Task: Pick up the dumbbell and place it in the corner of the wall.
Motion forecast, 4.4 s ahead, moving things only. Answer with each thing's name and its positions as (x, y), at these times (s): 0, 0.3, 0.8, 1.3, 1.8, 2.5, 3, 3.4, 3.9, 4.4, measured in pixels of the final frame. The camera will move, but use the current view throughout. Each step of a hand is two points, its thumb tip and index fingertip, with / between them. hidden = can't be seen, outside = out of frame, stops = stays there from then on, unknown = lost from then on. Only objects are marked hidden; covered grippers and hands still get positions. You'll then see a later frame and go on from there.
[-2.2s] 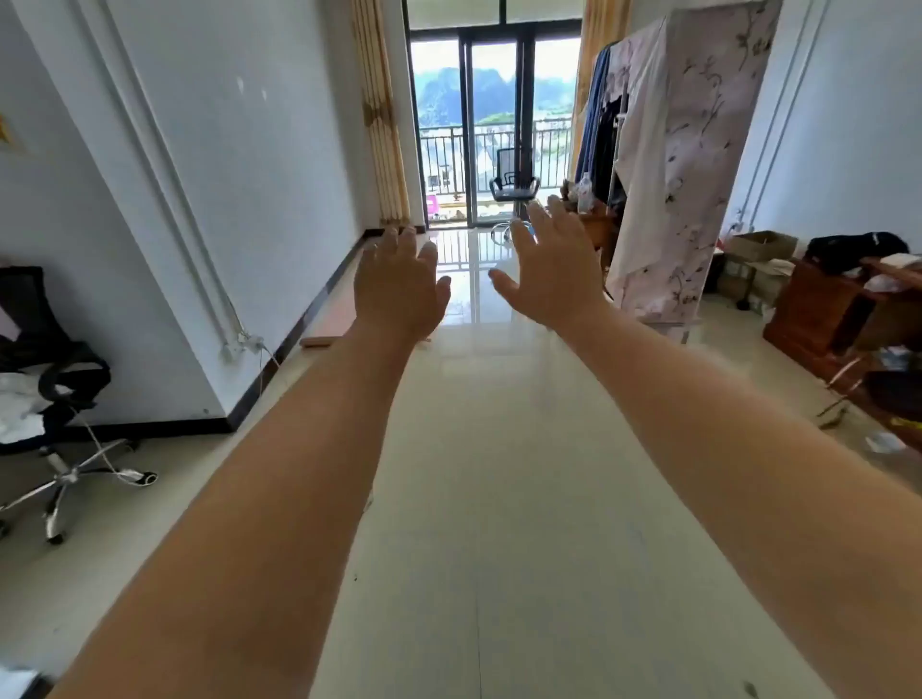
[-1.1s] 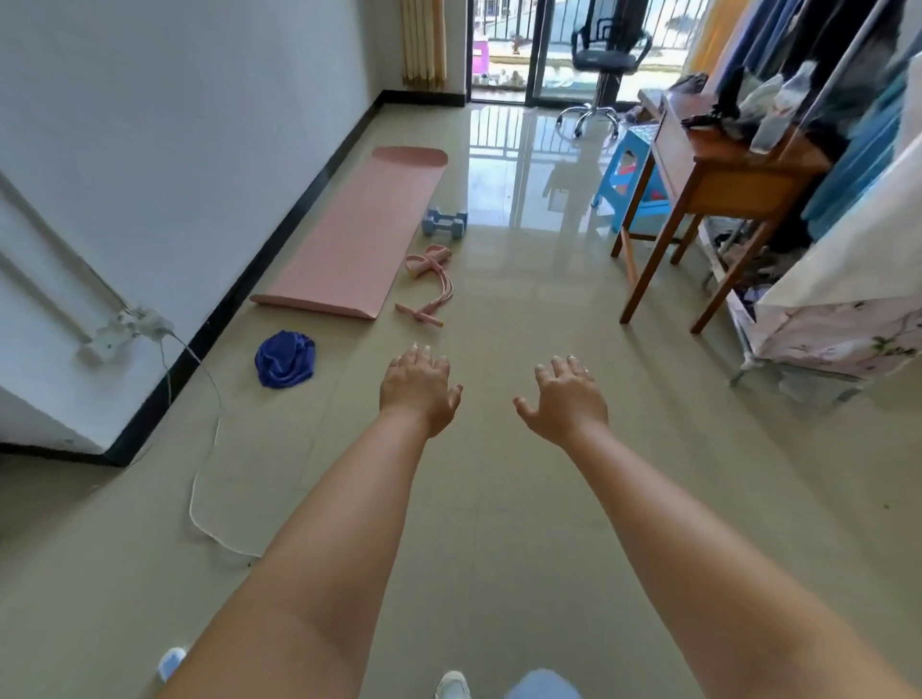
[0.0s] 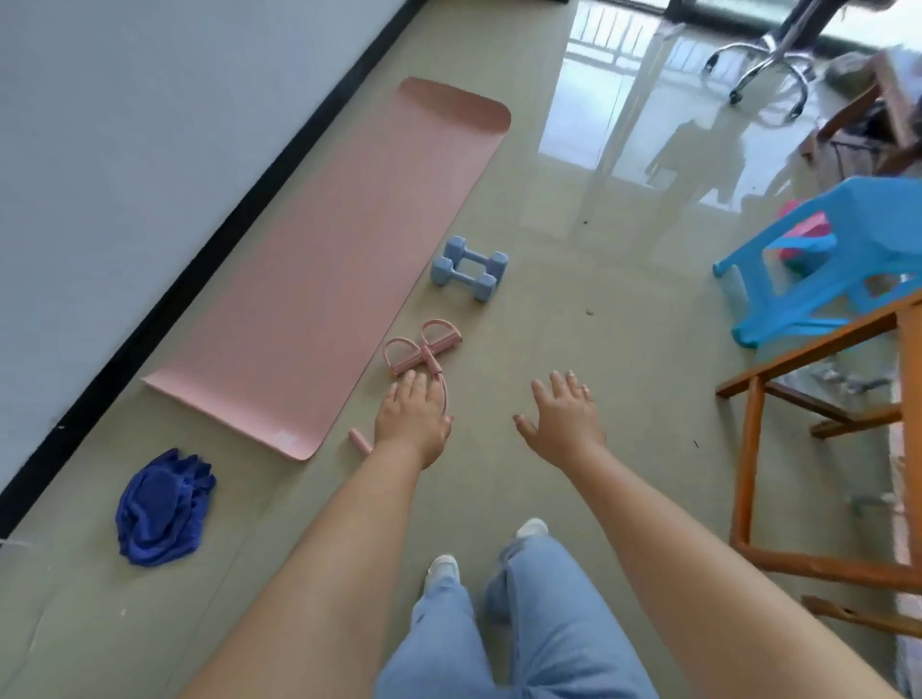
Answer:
light blue dumbbell: (462, 280) (462, 280) (462, 280) (462, 280) (459, 283) (490, 173) (551, 24) outside outside outside
light blue dumbbell: (475, 258) (475, 258) (475, 258) (475, 258) (474, 254) (546, 146) (613, 2) outside outside outside
left hand: (448, 406)/(432, 366) (489, 236)/(469, 220) (468, 161)/(450, 160) (463, 246)/(454, 254) (461, 278)/(451, 285) (492, 168)/(483, 167) (556, 23)/(546, 19) outside outside outside
right hand: (516, 409)/(536, 373) (550, 225)/(559, 208) (497, 144)/(497, 139) (473, 233)/(473, 231) (479, 256)/(474, 253) (549, 157)/(547, 151) (608, 27)/(613, 16) outside outside outside

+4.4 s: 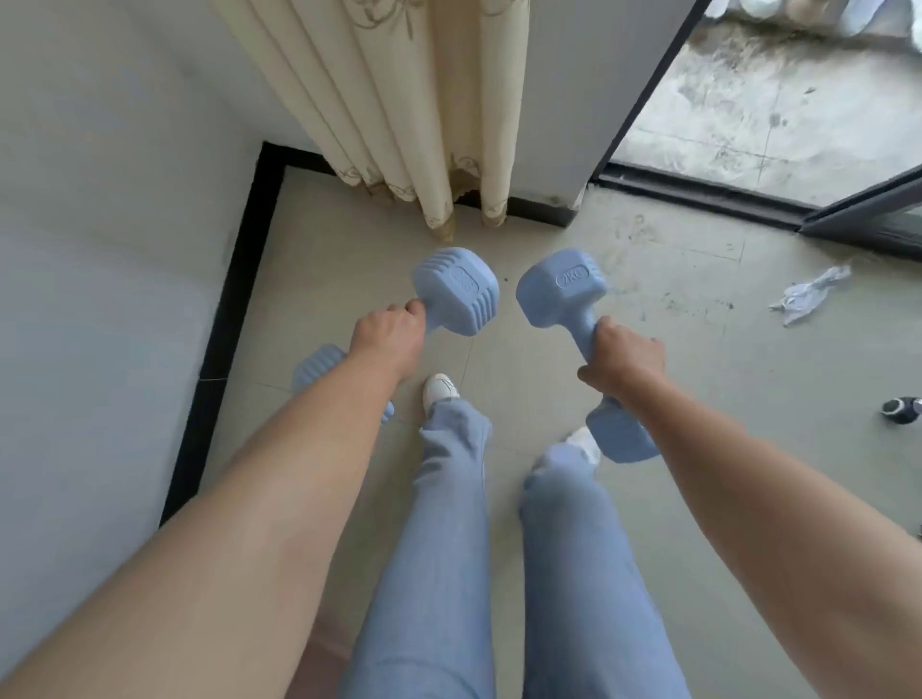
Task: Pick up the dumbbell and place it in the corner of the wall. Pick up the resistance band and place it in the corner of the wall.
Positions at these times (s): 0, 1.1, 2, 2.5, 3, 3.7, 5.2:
light blue dumbbell: (398, 336) (457, 295) (489, 279) (497, 275) (494, 263) hidden hidden
light blue dumbbell: (594, 353) (512, 246) (504, 240) (504, 240) (504, 240) (504, 240) hidden
left hand: (401, 333)/(404, 307) (460, 293)/(465, 284) (491, 282)/(497, 272) (496, 276)/(505, 268) (479, 260)/(476, 229) outside outside
right hand: (591, 363)/(602, 341) (518, 244)/(514, 226) (541, 274)/(548, 264) (552, 280)/(547, 265) (505, 266)/(514, 234) outside/(248, 696) outside

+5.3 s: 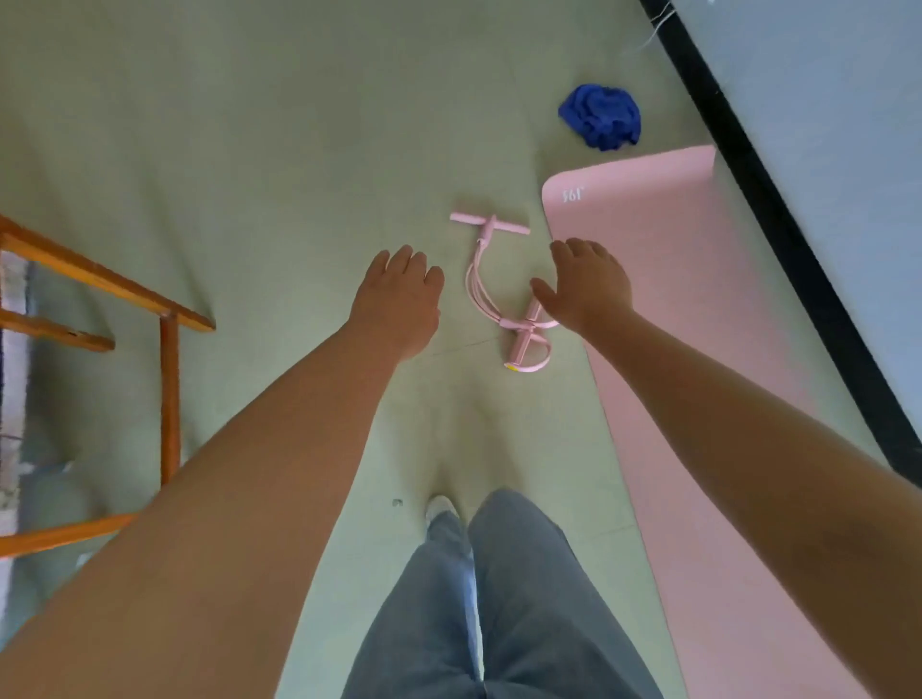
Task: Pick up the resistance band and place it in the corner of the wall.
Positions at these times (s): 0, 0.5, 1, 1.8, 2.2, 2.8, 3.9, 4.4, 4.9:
pink pedal resistance band: (496, 300) (496, 300) (496, 300) (480, 285) (484, 294) (523, 308) outside outside outside
left hand: (434, 292)/(434, 252) (513, 136)/(521, 122) (484, 185)/(487, 194) (500, 247)/(502, 251) (503, 251)/(503, 254) (549, 281)/(552, 277) outside unknown
right hand: (538, 279)/(557, 249) (584, 182)/(602, 181) (531, 268)/(543, 272) (516, 316)/(519, 315) (493, 334)/(509, 326) (518, 339)/(522, 338) outside unknown

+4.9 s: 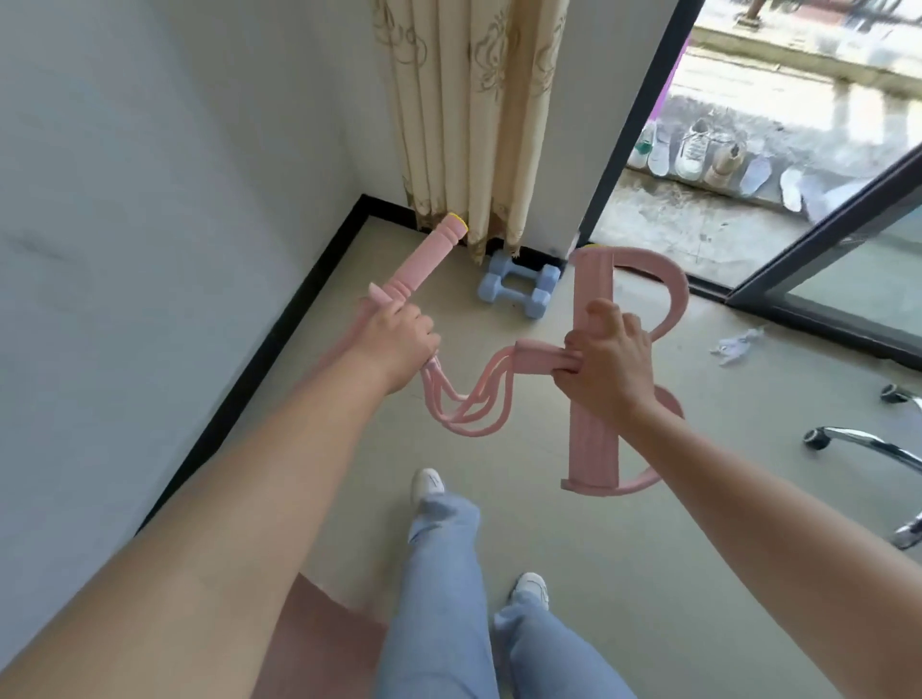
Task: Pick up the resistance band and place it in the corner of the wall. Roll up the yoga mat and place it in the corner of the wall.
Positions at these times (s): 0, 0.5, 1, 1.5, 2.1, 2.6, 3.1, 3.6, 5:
pink pedal resistance band: (487, 385) (428, 276) (433, 324) (435, 334) (448, 315) (449, 301) (449, 299) (448, 289) (432, 273)
left hand: (415, 338)/(427, 336) (396, 230)/(400, 231) (423, 289)/(425, 291) (416, 299)/(421, 290) (443, 261)/(445, 254) (428, 285)/(428, 271) (422, 289)/(426, 281) (415, 286)/(417, 280) outside
right hand: (566, 361)/(568, 354) (469, 262)/(475, 262) (454, 318)/(460, 317) (452, 348)/(458, 337) (460, 317)/(464, 326) (462, 304)/(466, 307) (454, 316)/(456, 316) (449, 303)/(458, 301) (156, 671)/(109, 656)

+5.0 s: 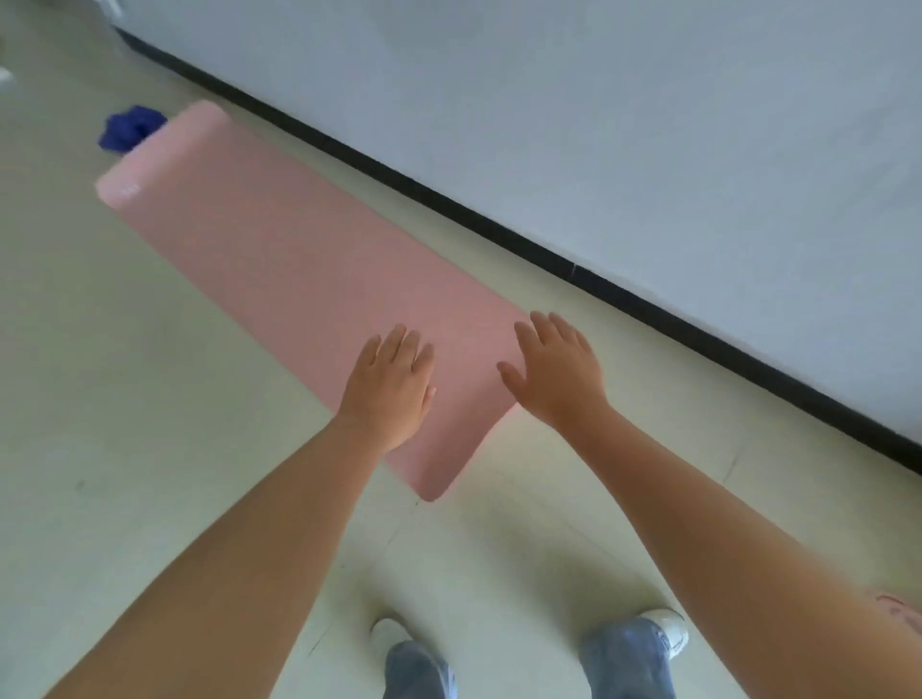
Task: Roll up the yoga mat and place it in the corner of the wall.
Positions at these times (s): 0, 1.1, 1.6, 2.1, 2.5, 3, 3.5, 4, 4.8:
pink yoga mat: (317, 281) (317, 281) (317, 281) (392, 351) (396, 359) (406, 372) (401, 368) (382, 355) (349, 332)
left hand: (403, 426)/(403, 376) (203, 159)/(222, 133) (356, 282)/(375, 267) (388, 379)/(405, 370) (409, 382)/(418, 379) (421, 397)/(428, 392) (401, 370)/(422, 368) (372, 343)/(396, 342) (349, 321)/(369, 328)
right hand: (498, 358)/(514, 314) (263, 190)/(304, 180) (393, 352)/(415, 358) (449, 440)/(443, 443) (405, 414)/(429, 424) (399, 413)/(411, 411) (388, 395)/(403, 409) (381, 382)/(395, 383) (329, 359)/(341, 353)

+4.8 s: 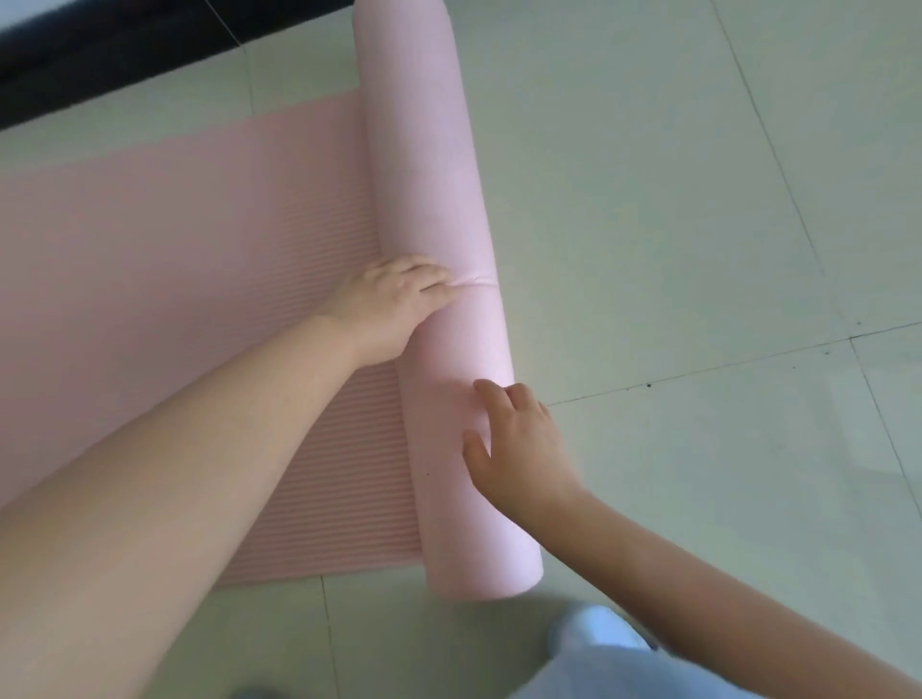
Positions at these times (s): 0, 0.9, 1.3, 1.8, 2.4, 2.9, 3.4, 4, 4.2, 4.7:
pink yoga mat: (439, 317) (87, 374) outside (50, 423) outside outside outside outside outside outside
left hand: (409, 292)/(463, 268) (305, 346)/(354, 307) (199, 378)/(257, 360) (112, 393)/(174, 370) outside/(54, 387) outside outside outside outside outside
right hand: (471, 420)/(469, 380) (331, 450)/(382, 428) (234, 532)/(266, 512) (154, 522)/(200, 504) (53, 538)/(107, 518) outside outside outside outside outside

